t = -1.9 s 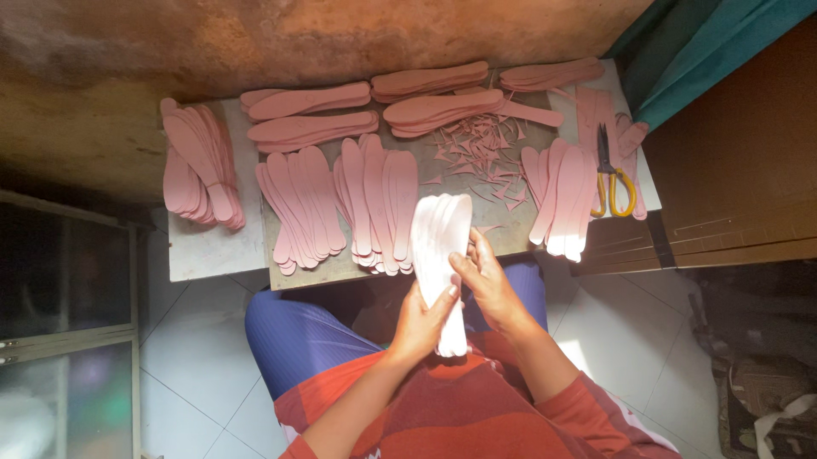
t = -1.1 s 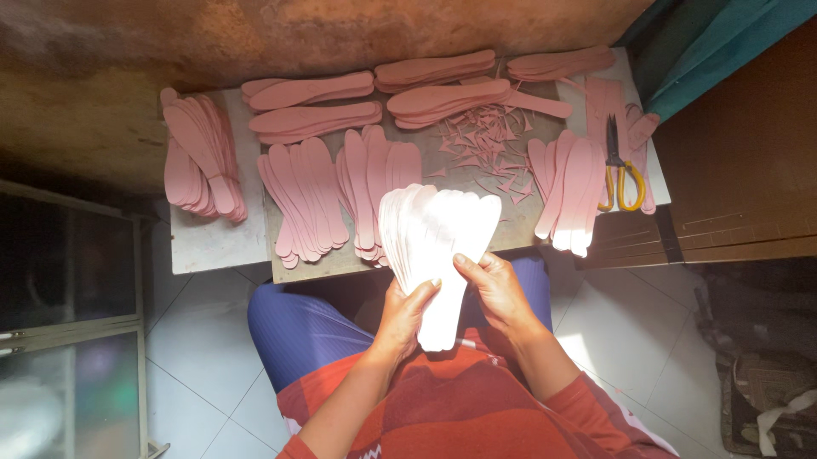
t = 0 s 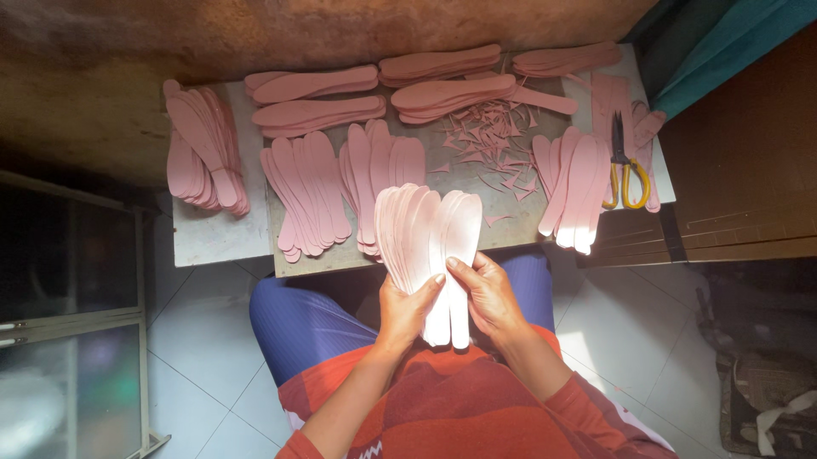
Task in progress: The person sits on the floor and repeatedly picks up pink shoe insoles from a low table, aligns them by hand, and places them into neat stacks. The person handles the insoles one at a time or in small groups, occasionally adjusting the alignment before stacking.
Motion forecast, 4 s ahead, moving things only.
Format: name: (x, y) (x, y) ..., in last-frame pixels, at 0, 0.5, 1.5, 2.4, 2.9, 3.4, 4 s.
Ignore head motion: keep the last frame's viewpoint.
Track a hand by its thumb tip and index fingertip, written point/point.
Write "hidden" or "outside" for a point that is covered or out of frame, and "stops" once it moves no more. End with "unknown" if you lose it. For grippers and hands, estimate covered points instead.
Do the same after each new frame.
pink insole bundle: (416, 252) (411, 253) (400, 248) (406, 252) (403, 246) (408, 245) (411, 246)
thin stack of pink insoles: (460, 255) (451, 259) (447, 180) (453, 175) stops
left hand: (438, 275)/(428, 258) (431, 274)/(424, 260) (418, 270)/(417, 259) (427, 274)/(417, 255) (420, 262)/(418, 248) (421, 263)/(425, 253) (435, 269)/(427, 252)
right hand: (455, 258)/(451, 247) (450, 259)/(442, 252) (448, 187)/(469, 158) (447, 245)/(441, 235) (462, 234)/(454, 228) (468, 233)/(456, 227) (454, 245)/(443, 238)

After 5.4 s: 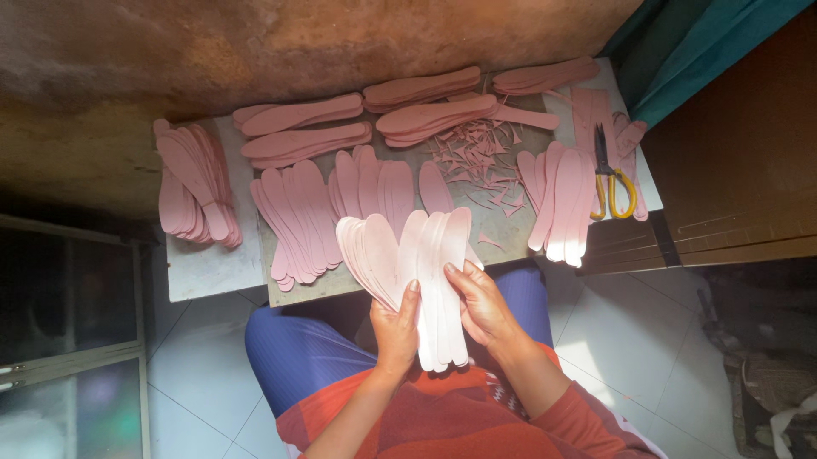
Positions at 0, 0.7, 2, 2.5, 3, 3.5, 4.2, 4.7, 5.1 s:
pink insole bundle: (380, 270) (381, 284) (398, 277) (395, 278) (402, 283) (403, 282) (379, 286) (337, 289) (344, 283)
thin stack of pink insoles: (438, 280) (490, 205) stops
thin stack of pink insoles: hidden hidden (440, 278) (445, 275) (441, 280) (442, 282) (441, 284) (387, 325) (381, 329)
left hand: (413, 285)/(408, 271) (397, 290)/(387, 282) (411, 291)/(410, 277) (413, 291)/(413, 280) (423, 296)/(420, 286) (420, 296)/(419, 286) (397, 290)/(404, 292) (337, 305)/(357, 273) (365, 295)/(359, 276)
right hand: (449, 267)/(435, 259) (476, 201)/(492, 180) (438, 277)/(435, 270) (443, 271)/(433, 265) (438, 276)/(431, 268) (438, 276)/(430, 268) (438, 281)/(427, 272) (391, 338)/(382, 325) (381, 372)/(375, 298)

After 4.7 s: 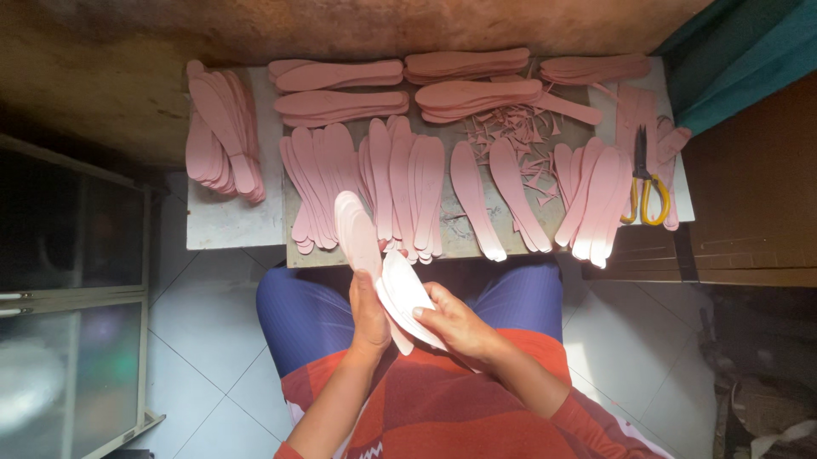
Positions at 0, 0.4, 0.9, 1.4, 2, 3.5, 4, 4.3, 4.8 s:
pink insole bundle: (364, 258) (370, 253) (268, 247) (261, 249) (259, 256) (391, 260) (391, 258) (392, 256) (373, 266)
thin stack of pink insoles: (408, 300) (404, 303) (349, 269) (345, 264) (355, 248) (344, 217) stops
left hand: (363, 272)/(384, 244) (390, 267)/(385, 247) (297, 246)/(294, 226) (267, 256)/(284, 231) (237, 261)/(273, 238) (412, 272)/(412, 262) (410, 272)/(410, 261) (409, 272)/(407, 264) (398, 272)/(392, 256)
right hand: (412, 312)/(403, 299) (402, 345)/(402, 271) (418, 266)/(409, 255) (396, 282)/(391, 258) (400, 247)/(395, 235) (441, 249)/(436, 239) stops

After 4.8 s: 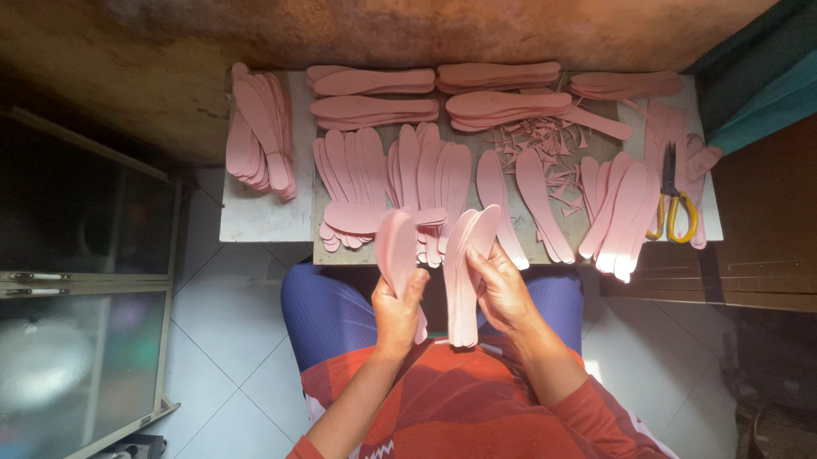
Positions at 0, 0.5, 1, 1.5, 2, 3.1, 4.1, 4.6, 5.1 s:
pink insole bundle: (400, 265) (364, 268) (288, 242) (321, 246) (370, 249) (565, 172) (564, 180) stops
thin stack of pink insoles: (466, 268) (419, 322) (371, 181) stops
thick pink insole bundle: (620, 213) (620, 213) (620, 213) (620, 213) (620, 213) (620, 213) (619, 203) (619, 201) (639, 209)
left hand: (424, 272)/(418, 257) (383, 267)/(385, 256) (282, 242)/(307, 221) (313, 240)/(339, 235) (316, 218)/(321, 200) (526, 271)/(535, 245) (558, 291)/(562, 267) (611, 259)/(604, 240) (666, 217)/(652, 210)
right hand: (468, 254)/(456, 242) (420, 358)/(407, 316) (409, 204)/(410, 189) (394, 222)/(394, 200) (439, 275)/(432, 266) (582, 211)/(589, 216) (604, 239)/(666, 226) (610, 242)/(662, 223) (623, 266)/(680, 234)

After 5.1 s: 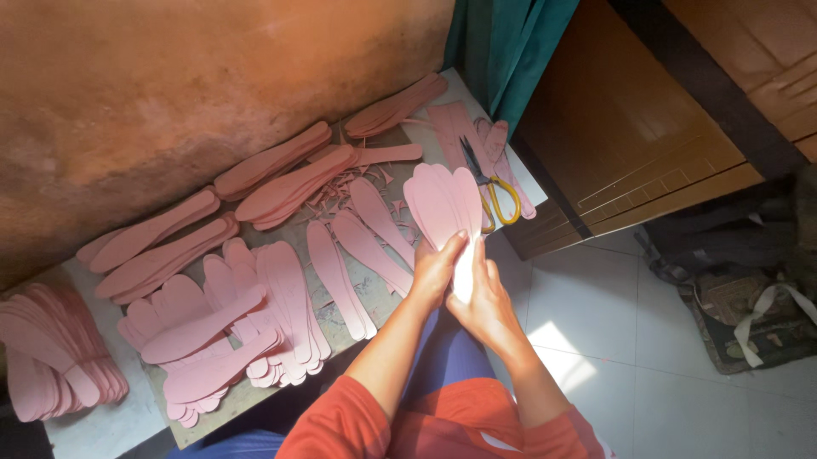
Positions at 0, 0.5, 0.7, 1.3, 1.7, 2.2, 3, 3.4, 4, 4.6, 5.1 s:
thick pink insole bundle: (449, 223) (410, 339) (406, 383) (366, 426) (309, 360) (295, 386) (307, 363) (324, 378) stops
left hand: (460, 232)/(456, 222) (433, 364)/(435, 315) (409, 412)/(430, 368) outside/(387, 417) (314, 407)/(304, 361) (280, 409)/(261, 358) (319, 407)/(321, 385) (314, 418)/(313, 387) (323, 418)/(311, 387) (323, 412)/(319, 389) (323, 419)/(309, 392)
right hand: (449, 296)/(481, 239) (427, 347)/(443, 266) (403, 341)/(406, 291) (346, 357)/(323, 310) outside/(316, 375) outside/(317, 429) (346, 439)/(344, 396) (328, 376)/(329, 365) (330, 386)/(330, 369) (346, 371)/(343, 359) (344, 377)/(346, 360)

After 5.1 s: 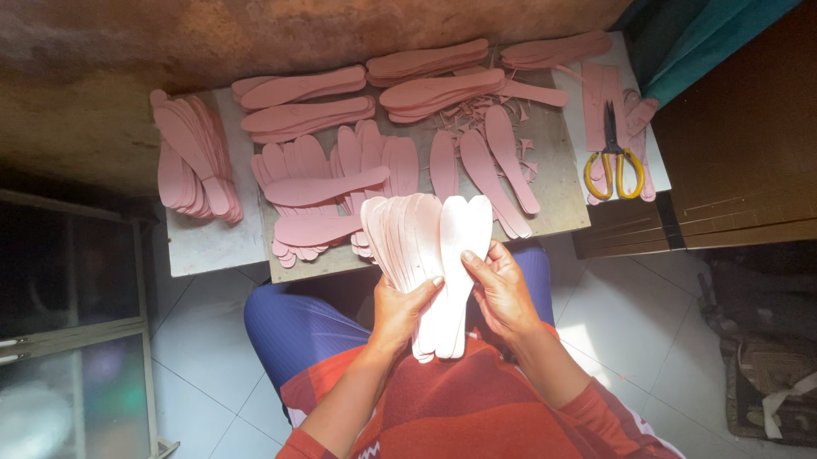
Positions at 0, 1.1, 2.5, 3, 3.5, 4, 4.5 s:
pink insole bundle: (508, 157) (508, 157) (507, 139) (555, 147) (563, 160) stops
thick pink insole bundle: (430, 261) (432, 262) (350, 254) (395, 254) (433, 260) (430, 264) (424, 266)
left hand: (441, 280)/(429, 257) (443, 280)/(435, 261) (379, 257)/(373, 256) (414, 274)/(414, 255) (451, 281)/(443, 259) (444, 287)/(437, 264) (438, 284)/(427, 260)
right hand: (468, 254)/(468, 243) (462, 253)/(457, 244) (494, 171)/(527, 122) (549, 177)/(566, 150) (460, 255)/(465, 239) (463, 259)/(463, 249) (459, 267)/(456, 261)

